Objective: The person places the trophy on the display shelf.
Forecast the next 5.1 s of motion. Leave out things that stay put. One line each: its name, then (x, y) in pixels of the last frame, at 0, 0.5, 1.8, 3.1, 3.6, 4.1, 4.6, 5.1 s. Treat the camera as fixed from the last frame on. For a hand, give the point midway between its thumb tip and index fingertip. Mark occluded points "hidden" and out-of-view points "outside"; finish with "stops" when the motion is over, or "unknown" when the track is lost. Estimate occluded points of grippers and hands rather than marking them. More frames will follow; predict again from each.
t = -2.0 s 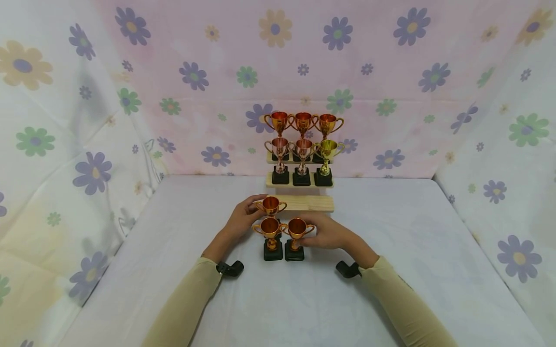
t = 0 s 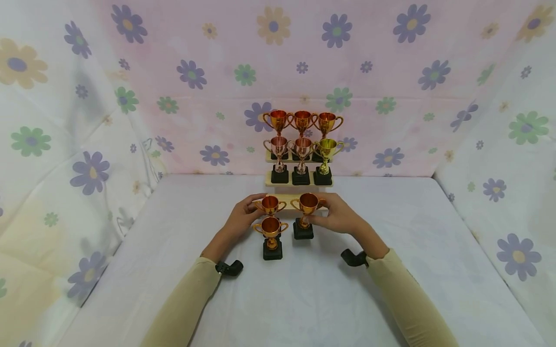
small bronze trophy with black base: (306, 214) (306, 199) (290, 187) (279, 184) stops
right hand: (296, 213) (296, 197) (283, 187) (273, 185) (272, 185) (271, 185) (272, 186) (279, 179)

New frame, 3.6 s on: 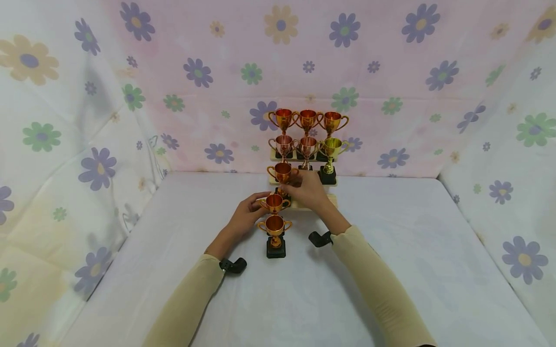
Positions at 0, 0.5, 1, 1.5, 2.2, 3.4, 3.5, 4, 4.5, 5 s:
right hand: (276, 183) (276, 184) (276, 185) (283, 178) (288, 195) (271, 213) (271, 213) (271, 214) (271, 213) (274, 210)

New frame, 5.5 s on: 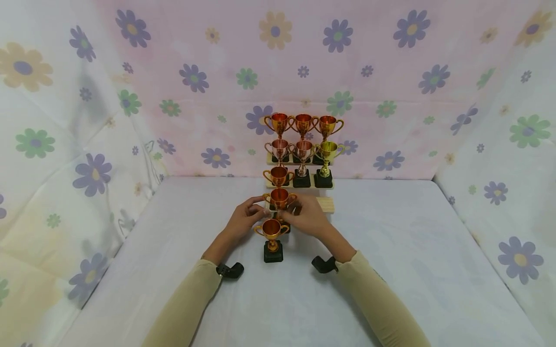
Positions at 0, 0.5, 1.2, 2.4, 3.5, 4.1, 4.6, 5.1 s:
small bronze trophy with black base: (281, 208) (290, 200) (298, 192) (304, 189) stops
right hand: (274, 209) (283, 202) (292, 192) (298, 191) (296, 190) (301, 187) (309, 179) (316, 173)

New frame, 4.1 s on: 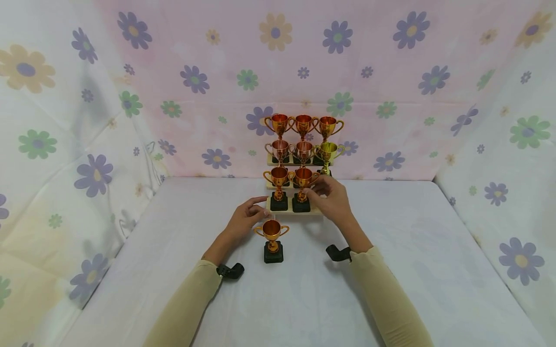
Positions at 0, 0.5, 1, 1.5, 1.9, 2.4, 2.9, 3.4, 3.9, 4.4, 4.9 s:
small bronze trophy with black base: (273, 241) (273, 241) (273, 241) (273, 241) (273, 241) (273, 241) (273, 240) (272, 240) (275, 237) (281, 231) (291, 222)
right hand: (301, 187) (310, 179) (316, 174) (300, 188) (287, 204) (268, 226) (261, 232) (261, 234) (265, 232) (271, 227) (282, 217)

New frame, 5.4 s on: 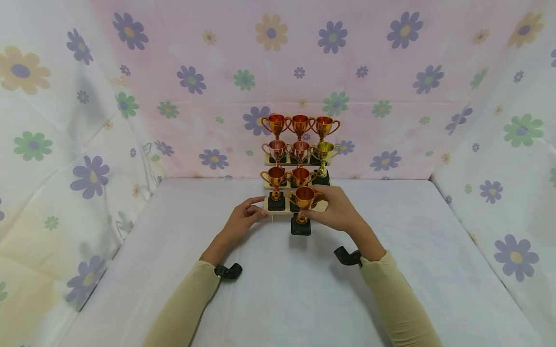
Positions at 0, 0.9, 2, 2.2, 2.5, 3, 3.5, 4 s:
small bronze trophy with black base: (303, 210) (323, 195) (328, 188) (328, 188) (325, 189) stops
right hand: (294, 205) (316, 192) (321, 184) (320, 185) stops

